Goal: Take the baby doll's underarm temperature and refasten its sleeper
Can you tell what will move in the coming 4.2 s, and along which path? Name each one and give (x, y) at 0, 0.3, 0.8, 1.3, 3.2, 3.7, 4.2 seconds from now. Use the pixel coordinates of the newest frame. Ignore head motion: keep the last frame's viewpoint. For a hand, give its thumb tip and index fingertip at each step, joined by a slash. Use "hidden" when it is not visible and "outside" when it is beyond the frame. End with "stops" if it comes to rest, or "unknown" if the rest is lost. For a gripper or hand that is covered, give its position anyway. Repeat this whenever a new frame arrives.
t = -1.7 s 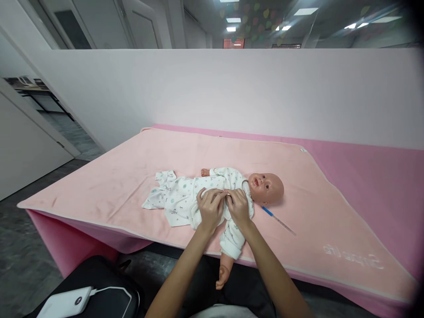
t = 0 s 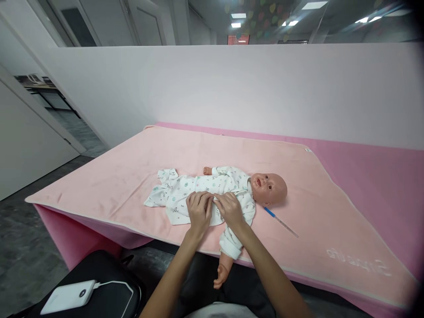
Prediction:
white patterned baby sleeper: (202, 192) (202, 191) (202, 192) (202, 192) (203, 200) (204, 200) (206, 198)
left hand: (211, 199)/(213, 196) (211, 199)/(214, 197) (212, 200)/(214, 199) (212, 202)/(214, 203) (231, 170)/(230, 169) (212, 180)/(227, 175) (186, 213)/(196, 209)
right hand: (214, 201)/(212, 196) (216, 201)/(212, 195) (216, 201)/(211, 197) (217, 201)/(215, 203) (232, 176)/(236, 171) (236, 169)/(235, 166) (254, 230)/(250, 229)

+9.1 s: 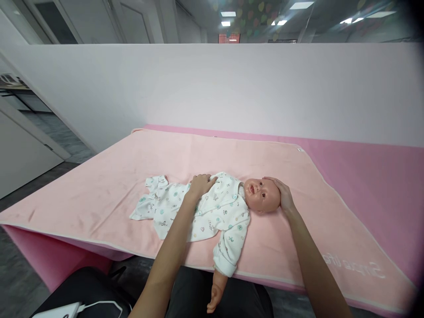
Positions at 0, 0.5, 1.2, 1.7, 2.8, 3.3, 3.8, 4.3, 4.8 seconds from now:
glass thermometer with blue tip: hidden hidden hidden hidden (255, 181) (258, 209) (281, 233) (270, 230) (269, 232)
white patterned baby sleeper: (200, 210) (200, 210) (194, 206) (197, 212) (189, 208) (188, 207) (198, 212) stops
left hand: (217, 177)/(211, 185) (217, 177)/(212, 183) (238, 208)/(239, 197) (220, 175)/(222, 173) (232, 188)/(234, 185) (234, 192)/(236, 191) (224, 178)/(226, 177) stops
right hand: (273, 180)/(265, 179) (273, 180)/(267, 177) (273, 180)/(265, 179) (243, 188)/(240, 189) (287, 187)/(282, 183) (282, 211)/(279, 209) (301, 245)/(300, 242) (283, 245)/(282, 241) (237, 199)/(232, 190)

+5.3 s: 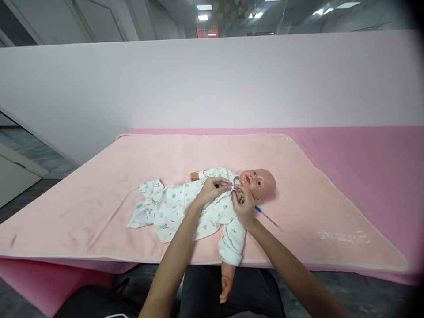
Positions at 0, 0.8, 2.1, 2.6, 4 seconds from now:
white patterned baby sleeper: (199, 212) (199, 212) (199, 213) (200, 212) (185, 214)
left hand: (233, 189)/(233, 186) (232, 189)/(235, 188) (230, 187)/(236, 185) (229, 187)/(234, 185) (210, 205)/(214, 200)
right hand: (236, 193)/(235, 186) (235, 193)/(235, 187) (233, 194)/(230, 188) (232, 193)/(229, 189) (223, 200)/(218, 197)

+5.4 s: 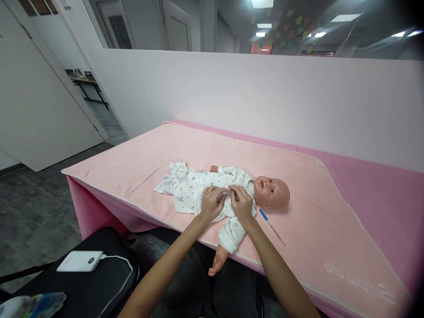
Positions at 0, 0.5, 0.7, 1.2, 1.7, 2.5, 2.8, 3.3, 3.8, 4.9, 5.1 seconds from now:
white patterned baby sleeper: (201, 194) (202, 194) (203, 192) (204, 191) (204, 188) stops
left hand: (224, 194)/(228, 192) (223, 194)/(228, 195) (224, 196)/(229, 193) (227, 194)/(229, 192) (224, 190)/(225, 189) (216, 196)/(218, 193) (210, 193)/(212, 192) (211, 194)/(215, 193) (214, 196)/(217, 194) stops
right hand: (234, 191)/(228, 188) (234, 191)/(228, 187) (235, 191)/(228, 188) (236, 190)/(229, 188) (234, 190)/(228, 189) (236, 192)/(231, 189) (220, 199)/(216, 194) (218, 198)/(217, 196) (221, 197)/(216, 194) stops

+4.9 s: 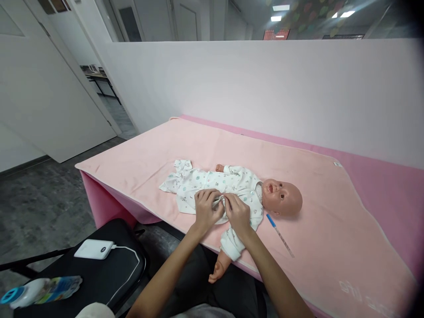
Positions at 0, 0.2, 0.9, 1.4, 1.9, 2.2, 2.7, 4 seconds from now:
glass thermometer with blue tip: (280, 235) (280, 235) (280, 235) (280, 235) (280, 235) (280, 235) (279, 234) (322, 215)
left hand: (220, 201)/(223, 197) (220, 200)/(221, 197) (217, 202)/(222, 203) (204, 196)/(206, 193) (220, 199)/(222, 197) (215, 201)/(217, 193) (213, 201)/(217, 195) (212, 201)/(216, 197)
right hand: (227, 199)/(223, 195) (228, 199)/(223, 194) (229, 198)/(224, 195) (230, 197)/(227, 194) (229, 199)/(226, 193) (273, 235)/(281, 225) (297, 250)/(294, 249) (318, 208)/(323, 232)

